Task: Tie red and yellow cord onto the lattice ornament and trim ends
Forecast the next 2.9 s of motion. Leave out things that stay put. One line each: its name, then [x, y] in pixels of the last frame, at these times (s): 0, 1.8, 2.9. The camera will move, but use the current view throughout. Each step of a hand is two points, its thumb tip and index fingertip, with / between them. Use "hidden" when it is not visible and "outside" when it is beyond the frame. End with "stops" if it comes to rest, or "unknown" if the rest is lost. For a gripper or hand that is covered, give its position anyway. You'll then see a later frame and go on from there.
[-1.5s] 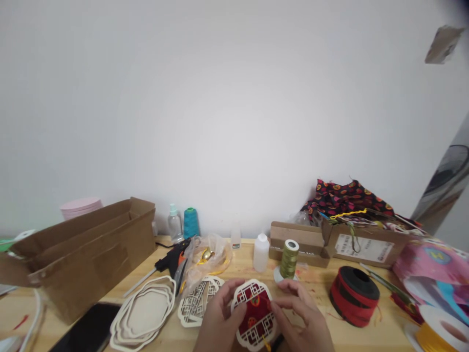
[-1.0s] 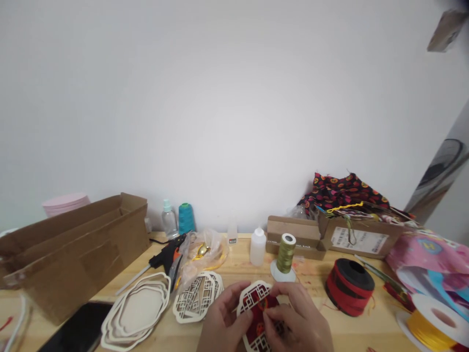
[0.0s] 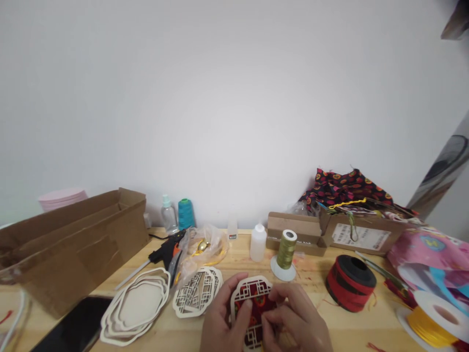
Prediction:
wooden lattice ornament with red fabric center: [252, 312] [251, 322] [251, 323]
left hand: [251, 295]/[247, 276] [255, 297]/[251, 288] [248, 292]/[251, 285]
right hand: [272, 316]/[268, 323] [265, 316]/[258, 319] [269, 312]/[261, 312]

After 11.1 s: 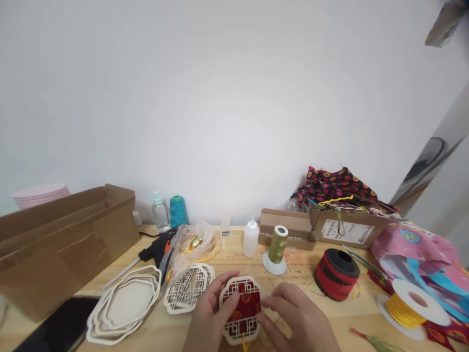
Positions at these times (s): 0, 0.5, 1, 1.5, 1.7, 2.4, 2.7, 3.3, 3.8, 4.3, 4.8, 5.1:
wooden lattice ornament with red fabric center: [241, 310] [241, 317] [248, 315] [249, 312] [248, 316] [248, 324] [248, 318] [250, 306] [252, 313] [246, 308] [251, 314] [258, 300]
left hand: [241, 287]/[238, 272] [238, 302]/[243, 282] [259, 302]/[262, 305] [251, 314]/[251, 332] [252, 313]/[251, 324] [249, 309]/[248, 316] [235, 329]/[241, 280] [252, 323]/[251, 275] [251, 331]/[262, 289] [256, 331]/[257, 304] [245, 332]/[248, 327] [251, 322]/[255, 323]
right hand: [265, 307]/[259, 304] [261, 298]/[265, 307] [261, 309]/[264, 313] [257, 307]/[261, 318] [256, 309]/[259, 321] [257, 308]/[252, 323] [261, 293]/[258, 304] [258, 294]/[252, 299] [259, 303]/[268, 316] [260, 297]/[263, 313] [255, 311]/[264, 321] [260, 311]/[264, 321]

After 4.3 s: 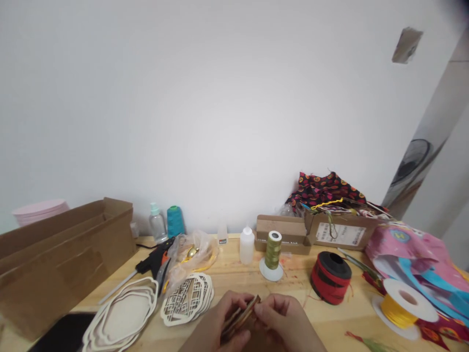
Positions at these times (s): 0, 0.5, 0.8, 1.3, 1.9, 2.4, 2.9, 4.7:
wooden lattice ornament with red fabric center: [241, 316] [246, 321] [253, 307] [252, 310] [249, 309] [250, 307] [246, 306] [245, 302]
left hand: [251, 338]/[252, 311] [241, 340]/[244, 336] [246, 330]/[251, 330] [255, 333]/[250, 330] [246, 334]/[244, 332] [241, 342]/[244, 329] [246, 336]/[249, 326] [238, 324]/[240, 316]
right hand: [255, 303]/[259, 320] [250, 317]/[259, 328] [255, 318]/[259, 328] [254, 321]/[258, 331] [250, 316]/[255, 327] [247, 317]/[255, 329] [255, 304]/[263, 318] outside/[302, 306]

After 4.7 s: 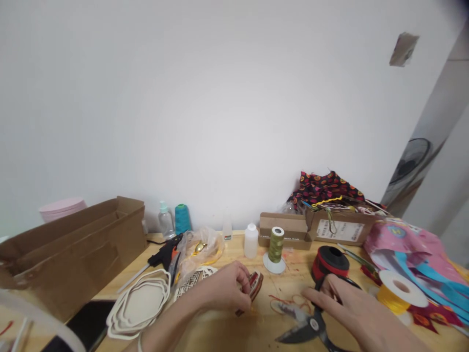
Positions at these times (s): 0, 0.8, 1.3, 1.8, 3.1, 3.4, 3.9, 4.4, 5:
wooden lattice ornament with red fabric center: [251, 289] [263, 293] [265, 298] hidden [263, 279] stops
large black scissors: [315, 326] [301, 317] [305, 322] [307, 321] [292, 321] [302, 294] [304, 293] [291, 300] [300, 297]
left hand: [245, 308]/[248, 301] [264, 319]/[261, 310] [261, 326]/[263, 319] unknown
right hand: [347, 347]/[303, 292] outside/[303, 300] outside/[304, 311] outside/[301, 309] outside/[289, 309] [312, 334]/[303, 291] [311, 329]/[306, 297] [300, 340]/[298, 302] [308, 333]/[303, 297]

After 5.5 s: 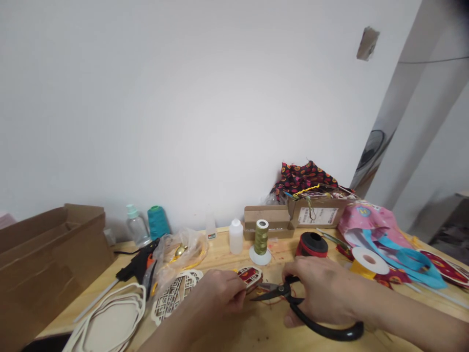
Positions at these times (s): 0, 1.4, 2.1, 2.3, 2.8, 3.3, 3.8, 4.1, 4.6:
wooden lattice ornament with red fabric center: [248, 280] hidden [235, 276] [232, 278] [233, 280] [240, 278] [244, 280] [244, 283] [244, 288]
large black scissors: [284, 290] [283, 277] [256, 278] [252, 279] [253, 280] [278, 288] [278, 292] [275, 298] [277, 313]
right hand: [290, 325]/[286, 289] [288, 306]/[274, 273] [244, 289]/[245, 273] [237, 290]/[243, 274] [244, 286]/[240, 271] [291, 300]/[275, 281] [295, 309]/[284, 289] [293, 314]/[280, 295] [292, 326]/[272, 297]

